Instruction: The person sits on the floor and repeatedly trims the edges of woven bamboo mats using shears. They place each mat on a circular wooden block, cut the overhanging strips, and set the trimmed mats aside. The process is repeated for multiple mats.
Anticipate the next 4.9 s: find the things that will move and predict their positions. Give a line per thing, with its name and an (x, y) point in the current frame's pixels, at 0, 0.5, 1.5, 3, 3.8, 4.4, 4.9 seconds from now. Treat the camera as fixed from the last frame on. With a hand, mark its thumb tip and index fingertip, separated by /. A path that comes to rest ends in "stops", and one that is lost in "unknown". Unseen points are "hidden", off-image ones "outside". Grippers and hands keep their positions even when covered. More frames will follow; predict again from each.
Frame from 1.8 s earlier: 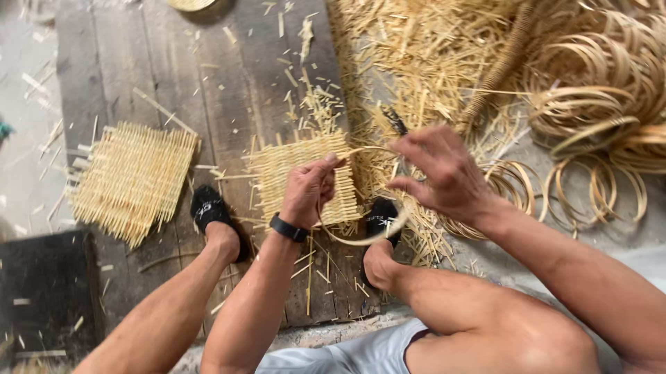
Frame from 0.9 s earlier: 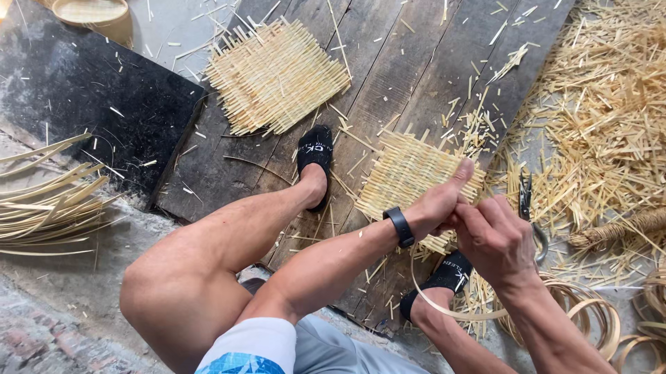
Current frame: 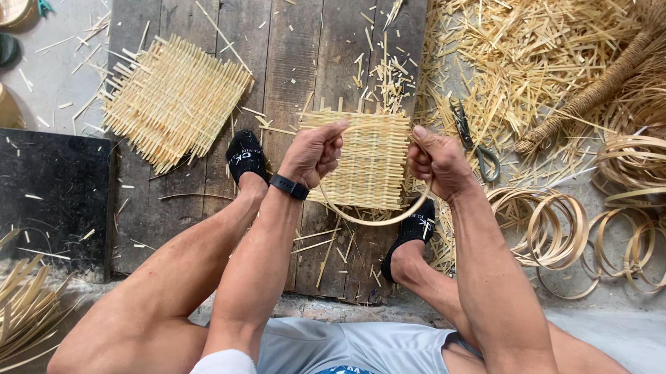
thin bamboo hoop: (375, 171) (399, 122) (455, 76) (514, 10) (583, 34) (558, 2) (550, 24)
woven bamboo mat: (359, 159) (359, 159) (359, 159) (515, 16) (584, 29) outside (554, 24)
round dark wooden block: hidden hidden hidden hidden (583, 26) (558, 2) (550, 22)
metal shears with grey handles: (468, 142) (468, 142) (468, 142) (468, 142) (600, 67) (593, 81) (545, 115)
left hand: (340, 121)/(329, 141) (360, 110)/(355, 109) (411, 69)/(407, 66) outside (560, 61)/(577, 50) (570, 27)/outside (558, 51)/outside
right hand: (419, 131)/(414, 156) (432, 112)/(436, 103) (496, 50)/(499, 45) outside outside (645, 46)/(643, 50) (624, 39)/(616, 61)

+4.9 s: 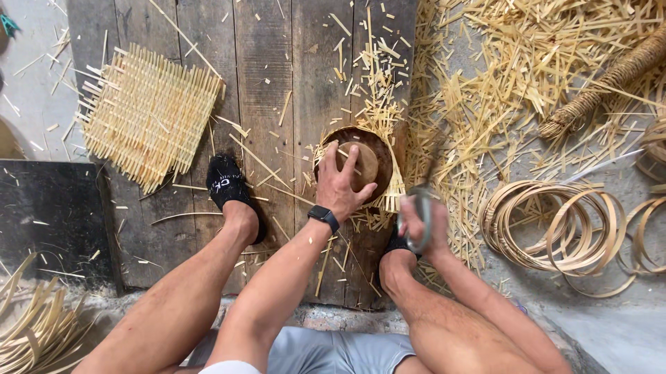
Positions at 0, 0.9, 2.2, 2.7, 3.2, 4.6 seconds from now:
thin bamboo hoop: (356, 168) (363, 160) (362, 145) (364, 142) (362, 139) (358, 135)
woven bamboo mat: (360, 168) (366, 160) (363, 141) (363, 138) (361, 135) hidden
round dark wooden block: (356, 166) (363, 159) (363, 146) (365, 142) (362, 140) (358, 136)
metal shears with grey handles: (425, 192) (424, 156) (408, 128) (408, 123) (404, 121) (414, 119)
left hand: (372, 186)/(354, 143) (379, 181)/(370, 134) (365, 173)/(375, 116) (378, 168)/(373, 107) (371, 172)/(383, 119) (361, 163)/(386, 122)
right hand: (403, 199)/(403, 213) (420, 162)/(452, 157) (426, 132)/(446, 115) (412, 126)/(444, 109) (434, 116)/(443, 118) (440, 115)/(452, 111)

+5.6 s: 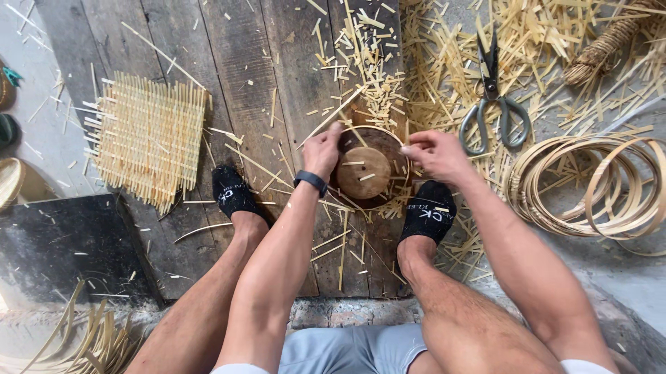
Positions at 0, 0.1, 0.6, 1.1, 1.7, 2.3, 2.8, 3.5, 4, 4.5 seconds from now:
thin bamboo hoop: (369, 168) (377, 167) (385, 170) (382, 170) (368, 154) (358, 144) (301, 97) hidden hidden hidden
woven bamboo mat: hidden hidden hidden hidden hidden (358, 144) (301, 97) hidden hidden hidden
round dark wooden block: (366, 170) (374, 170) (383, 171) (380, 169) (370, 153) (397, 157) (455, 166) (354, 155) (348, 152) hidden
woven bamboo mat: (149, 138) (149, 138) (149, 138) (149, 138) (149, 138) (149, 138) (149, 138) (149, 138) (138, 126) (345, 166)
left hand: (341, 113)/(341, 126) (366, 112)/(357, 113) (344, 116)/(337, 113) (348, 161)/(347, 160) (346, 175)/(346, 164) (323, 138)/(333, 126) (280, 123)/(282, 120) (313, 140)/(312, 133) (168, 155)/(161, 148) (327, 222)/(336, 202)
right hand: (394, 147)/(401, 136) (396, 141)/(401, 136) (412, 156)/(426, 148) (412, 157)/(415, 156) (408, 163)/(420, 151) (411, 169)/(402, 146) (485, 175)/(462, 167) (388, 162)/(384, 149) (403, 179)/(397, 176) (397, 156)/(394, 157)

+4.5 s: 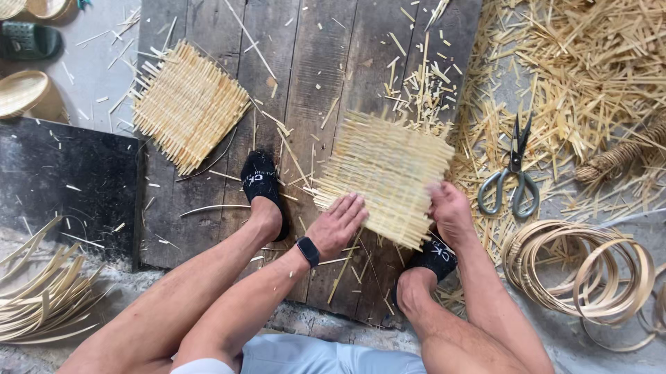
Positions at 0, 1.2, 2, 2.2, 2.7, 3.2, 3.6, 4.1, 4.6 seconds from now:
woven bamboo mat: (383, 178) (363, 177) stops
thin bamboo hoop: hidden (612, 300) (516, 334) outside (391, 311) (364, 235) (355, 213) (357, 177) (354, 183)
left hand: (350, 222)/(366, 205) (285, 155)/(260, 134) (474, 299)/(498, 279) (412, 286)/(417, 284) (340, 168)/(340, 231) (322, 170)/(319, 190) (313, 153)/(314, 173) (320, 161)/(318, 146) (316, 167)/(312, 158)
right hand: (429, 183)/(424, 184) (622, 304)/(665, 324) (549, 318)/(565, 302) (452, 317)/(473, 313) (352, 236)/(361, 234) (442, 193)/(416, 205) (406, 206)/(404, 210) (401, 175)/(406, 168) (396, 183)/(401, 176)

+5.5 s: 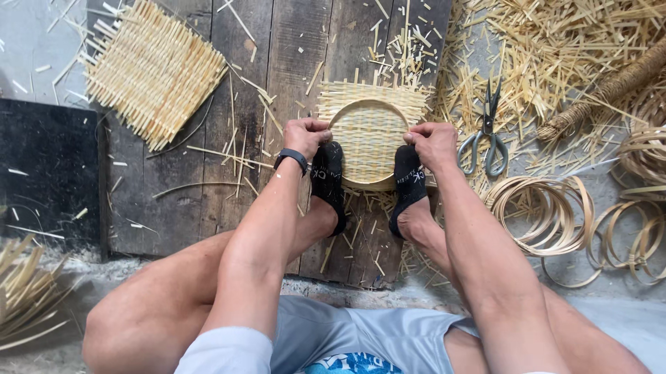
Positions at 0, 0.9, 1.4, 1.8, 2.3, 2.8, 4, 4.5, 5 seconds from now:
metal shears with grey handles: (488, 126) (488, 126) (488, 126) (488, 126) (496, 124) (446, 148) (445, 136) (440, 134) (432, 129)
woven bamboo mat: (370, 135) (365, 130) (366, 138) (392, 138) (389, 130) (396, 138) (389, 141) stops
thin bamboo hoop: (368, 143) (366, 123) (367, 137) (391, 142) (388, 129) (396, 133) (395, 136) stops
left hand: (332, 131)/(330, 121) (372, 82)/(373, 85) (382, 117)/(374, 93) (387, 173)/(399, 160) (410, 147)/(394, 103) (412, 163)/(399, 110) (411, 162)/(395, 111) (412, 157)/(393, 111) (399, 165)/(409, 119)
right hand: (407, 134)/(410, 128) (376, 84)/(382, 65) (456, 81)/(452, 81) (512, 166)/(510, 162) (479, 155)/(495, 146) (454, 164)/(475, 148) (461, 141)/(479, 141) (455, 139)/(474, 132) (451, 136)/(473, 129)

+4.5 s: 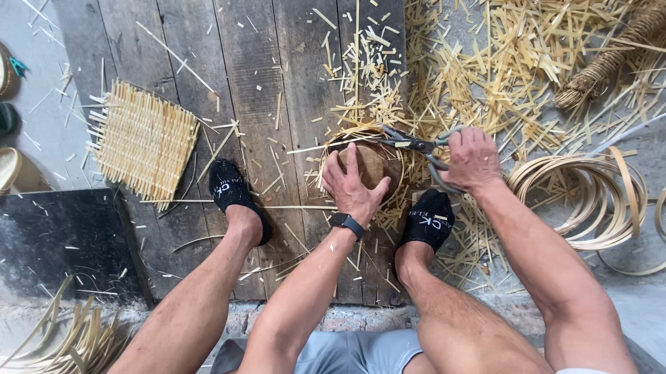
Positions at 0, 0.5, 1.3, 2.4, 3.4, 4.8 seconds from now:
round dark wooden block: (363, 169) (365, 171) (364, 166) (359, 165) (363, 166) (377, 179)
metal shears with grey handles: (421, 146) (411, 144) (411, 138) (414, 140) (466, 115) (490, 117)
thin bamboo hoop: (363, 169) (365, 171) (364, 166) (359, 164) (363, 165) (376, 177)
left hand: (389, 182)/(352, 144) (376, 195)/(372, 148) (389, 185)/(351, 139) (381, 192)/(362, 140) (387, 191)/(377, 147) (345, 172)/(343, 168)
right hand: (435, 153)/(455, 141) (429, 150)/(451, 140) (430, 149)/(451, 132) (439, 141)/(449, 140) (456, 134)/(480, 134) (404, 177)/(409, 175)

